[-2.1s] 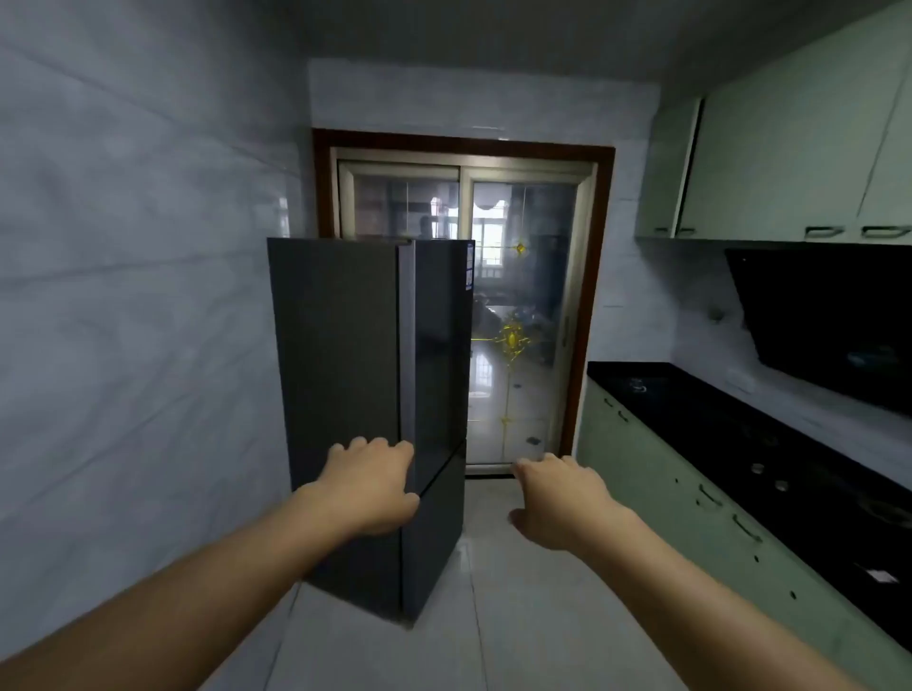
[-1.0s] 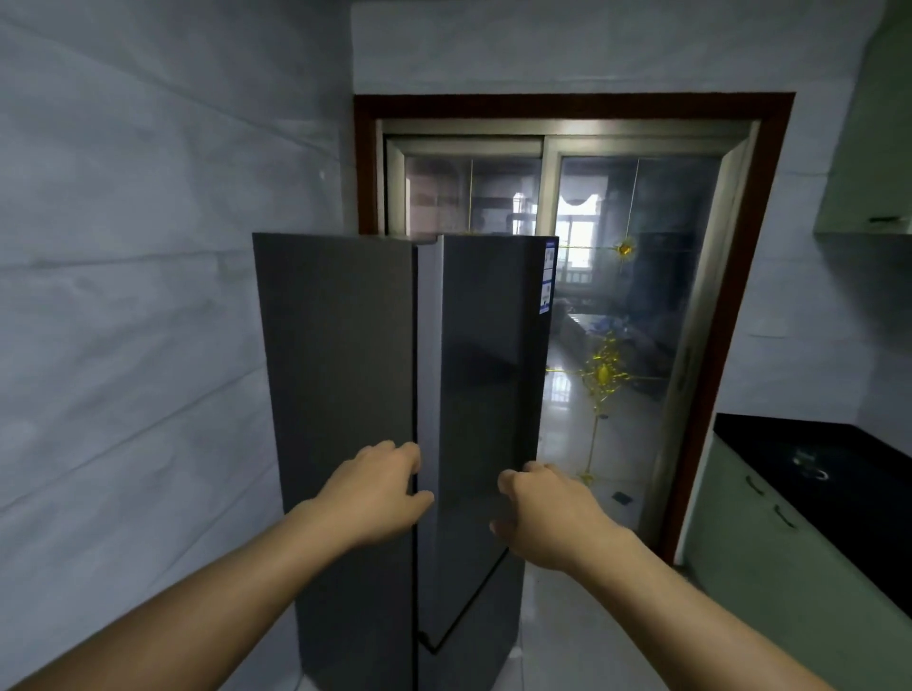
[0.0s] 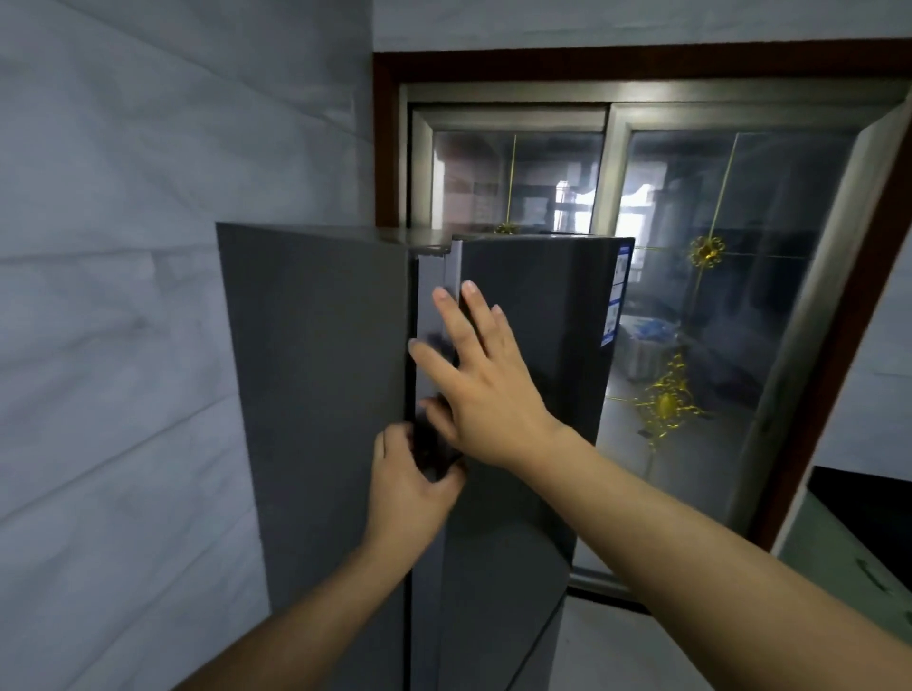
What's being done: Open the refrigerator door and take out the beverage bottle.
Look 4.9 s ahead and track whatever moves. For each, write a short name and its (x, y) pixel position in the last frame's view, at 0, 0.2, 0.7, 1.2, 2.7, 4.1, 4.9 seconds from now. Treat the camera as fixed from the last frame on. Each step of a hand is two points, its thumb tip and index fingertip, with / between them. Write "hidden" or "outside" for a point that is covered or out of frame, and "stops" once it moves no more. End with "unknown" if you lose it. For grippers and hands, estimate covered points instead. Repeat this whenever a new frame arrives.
dark gray upper refrigerator door: (513, 456) (511, 453) (540, 480) (649, 498) (684, 439) (737, 415) (754, 432)
blue-labeled plastic beverage bottle: hidden hidden hidden (458, 370) (458, 370) (469, 368) (575, 384)
light blue bottle cap: hidden hidden hidden (462, 324) (462, 324) (463, 325) (572, 307)
left hand: (462, 464)/(428, 436) (463, 466)/(431, 435) (463, 421)/(432, 378) (426, 393)/(430, 351) (471, 370)/(444, 345) (485, 379)/(454, 369) (600, 397)/(551, 373)
right hand: (427, 402)/(419, 346) (431, 400)/(425, 359) (565, 423)/(548, 376) (726, 485)/(730, 436) (625, 356)/(627, 328) (648, 360)/(671, 357) (734, 376)/(758, 374)

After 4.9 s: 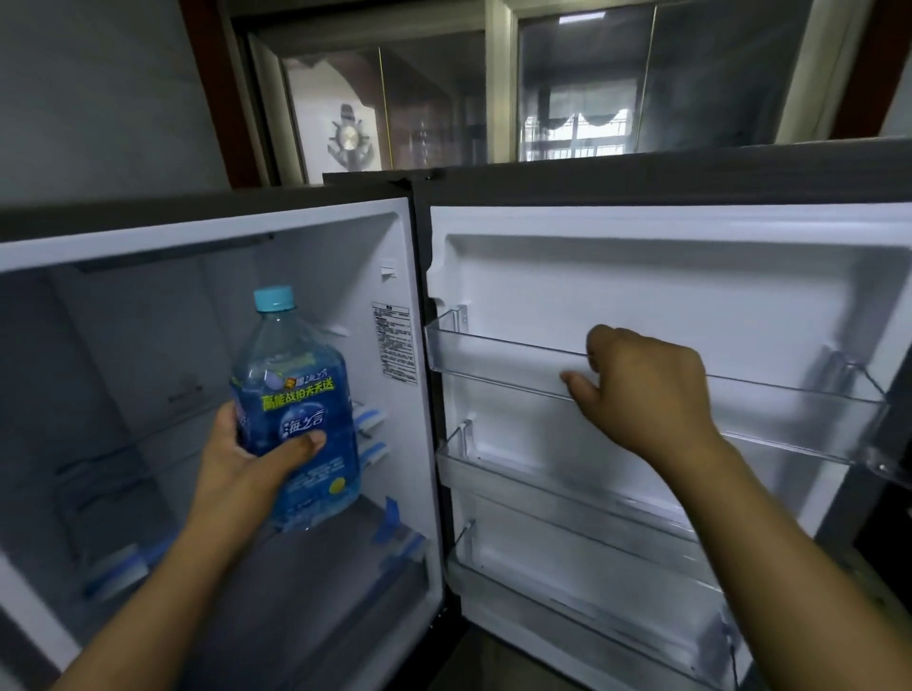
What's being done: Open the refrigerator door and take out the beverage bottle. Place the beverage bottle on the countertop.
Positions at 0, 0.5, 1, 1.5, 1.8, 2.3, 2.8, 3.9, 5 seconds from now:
dark gray upper refrigerator door: (634, 435) (508, 571) outside outside outside outside outside outside hidden
blue-labeled plastic beverage bottle: (296, 420) (100, 527) outside outside outside outside outside hidden hidden
light blue bottle cap: (274, 298) (66, 354) outside outside outside outside outside hidden hidden
left hand: (327, 440)/(285, 399) (131, 574)/(123, 478) outside outside outside outside outside unknown
right hand: (570, 372)/(604, 366) (417, 467)/(449, 410) outside/(200, 583) outside outside outside outside unknown

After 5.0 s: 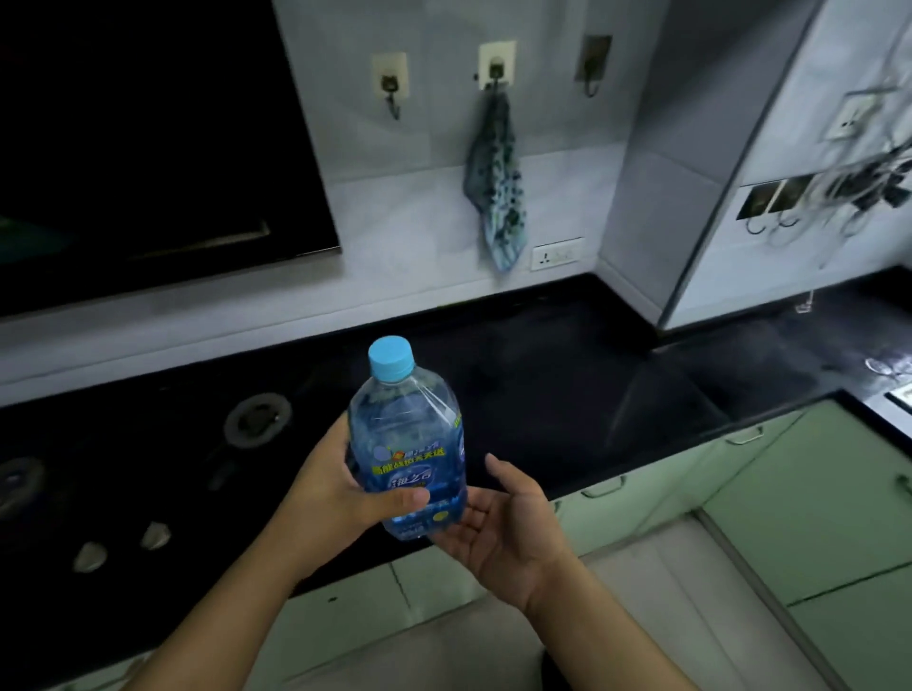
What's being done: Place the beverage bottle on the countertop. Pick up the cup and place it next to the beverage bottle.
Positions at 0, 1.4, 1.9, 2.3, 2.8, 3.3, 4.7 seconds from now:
blue-labeled plastic beverage bottle: (408, 449) (516, 361) stops
light blue bottle cap: (390, 356) (524, 310) (521, 326) (525, 314) stops
left hand: (429, 498)/(397, 414) (536, 359)/(512, 334) (533, 370)/(509, 342) (531, 364)/(521, 343) (559, 374)/(539, 352) (779, 413)/(751, 387) (876, 395)/(853, 367)
right hand: (478, 461)/(431, 499) (550, 337)/(526, 352) (540, 345)/(523, 358) (543, 346)/(536, 357) (579, 372)/(583, 360) (830, 420)/(829, 405) outside

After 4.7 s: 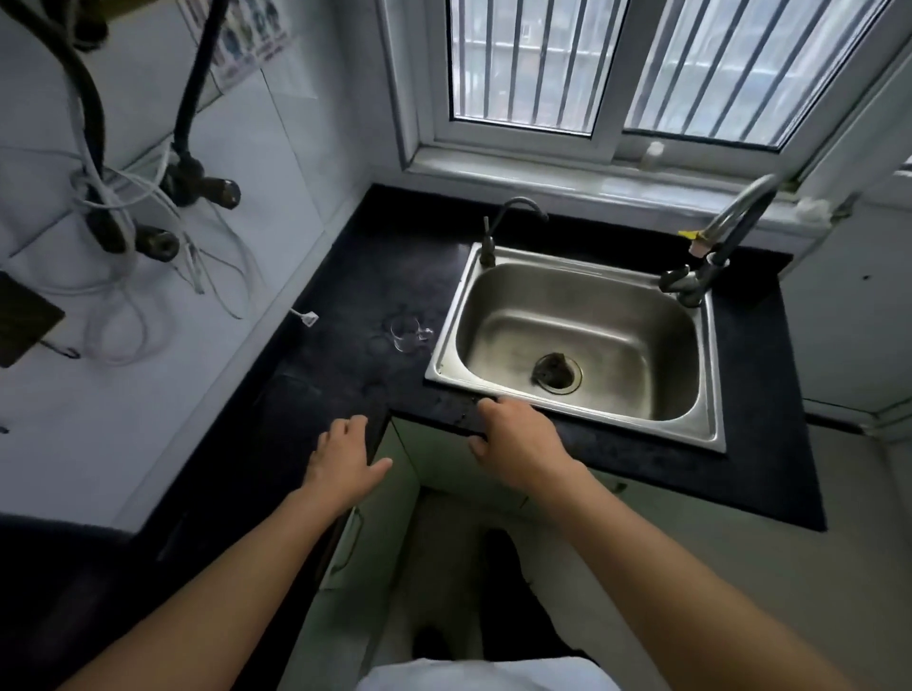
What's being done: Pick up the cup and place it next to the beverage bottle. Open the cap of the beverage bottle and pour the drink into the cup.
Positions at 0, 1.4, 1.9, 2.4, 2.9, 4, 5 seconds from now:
small clear glass cup with handle: (408, 333) (393, 344) (320, 423) outside outside outside outside
left hand: (391, 457)/(361, 421) (360, 478)/(327, 449) (296, 477)/(299, 467) outside outside outside outside
right hand: (471, 437)/(485, 423) (387, 360)/(391, 330) (317, 456)/(301, 402) outside outside outside outside

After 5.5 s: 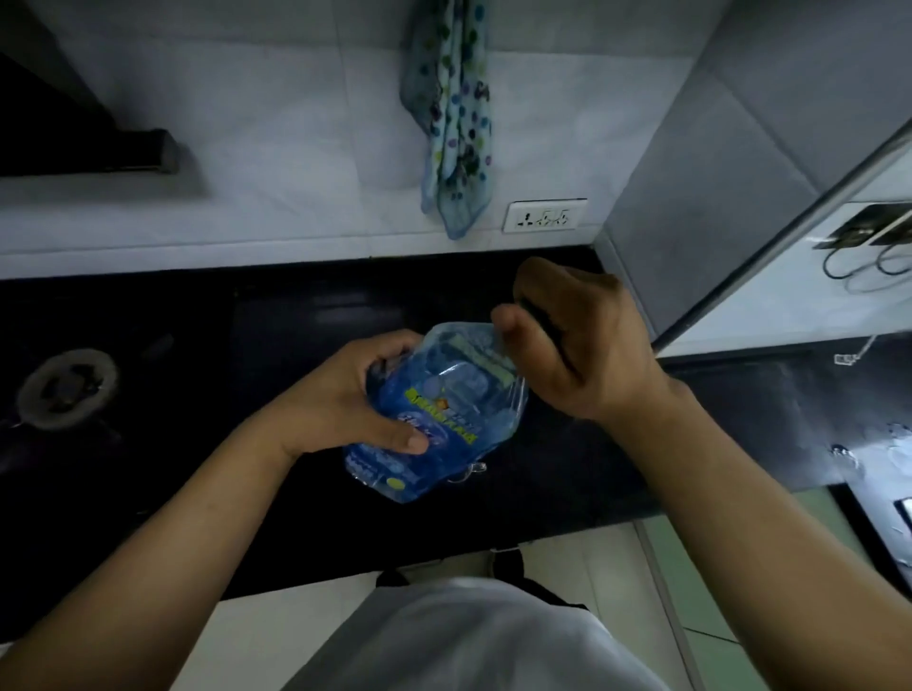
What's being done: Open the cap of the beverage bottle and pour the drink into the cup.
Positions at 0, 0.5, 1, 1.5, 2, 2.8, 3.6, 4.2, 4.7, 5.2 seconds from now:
blue-labeled plastic beverage bottle: (439, 409) (457, 394) (481, 398) (481, 416) (466, 426) (395, 490) (389, 505) (385, 512) stops
light blue bottle cap: hidden (574, 318) (600, 323) (586, 347) (585, 357) hidden hidden (597, 464) stops
left hand: (430, 440)/(443, 363) (469, 436)/(460, 359) (509, 443)/(486, 376) (515, 463)/(485, 396) (492, 470)/(465, 406) (417, 531)/(390, 477) (404, 546)/(375, 491) (402, 550)/(368, 496) (404, 553)/(368, 500) (405, 555)/(368, 506)
right hand: (500, 293)/(539, 323) (544, 322)/(574, 323) (584, 338)/(570, 305) (557, 336)/(578, 357) (587, 359)/(566, 341) (588, 477)/(590, 448) stops

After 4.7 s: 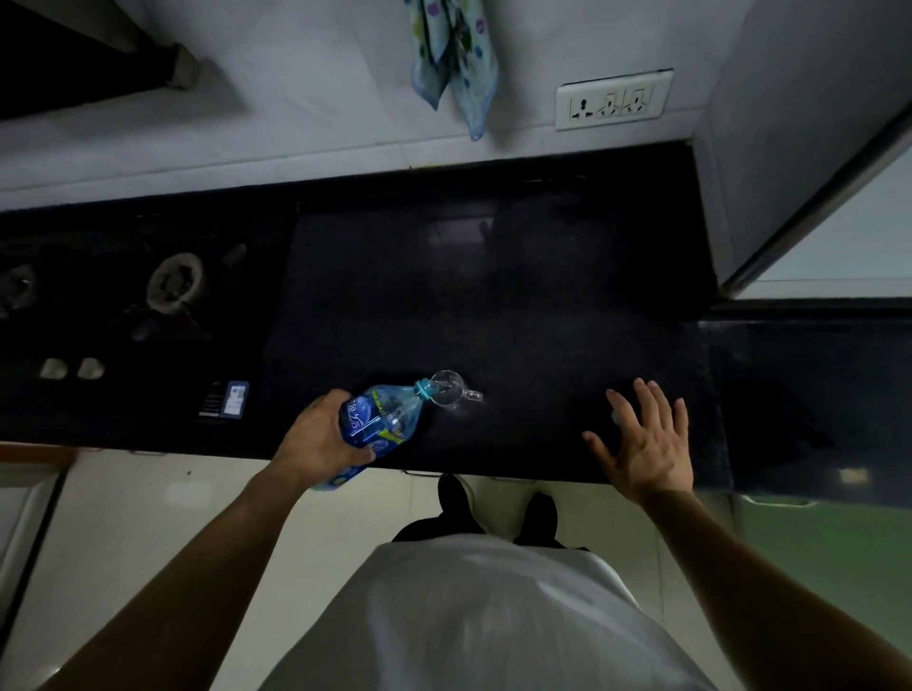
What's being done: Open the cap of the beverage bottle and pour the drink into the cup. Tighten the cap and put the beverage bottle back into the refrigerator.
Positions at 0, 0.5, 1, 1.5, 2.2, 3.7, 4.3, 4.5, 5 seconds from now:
blue-labeled plastic beverage bottle: (375, 423) (374, 424) (378, 425) (388, 411) (398, 360) (230, 314) (230, 347) (241, 321) (226, 338)
light blue bottle cap: (616, 416) (616, 416) (616, 416) (566, 381) (422, 280) (185, 236) (194, 260) (197, 269) (212, 272)
left hand: (374, 457)/(353, 406) (374, 459)/(352, 411) (379, 461)/(355, 409) (397, 444)/(369, 396) (408, 403)/(377, 335) (237, 358)/(223, 272) (213, 381)/(252, 295) (229, 369)/(253, 277) (224, 384)/(229, 286)
right hand: (591, 432)/(616, 394) (593, 432)/(617, 395) (599, 428)/(616, 394) (633, 407)/(633, 394) (420, 288)/(401, 248) (136, 207)/(231, 222) (148, 220)/(234, 255) (118, 239)/(256, 265) (144, 230)/(252, 273)

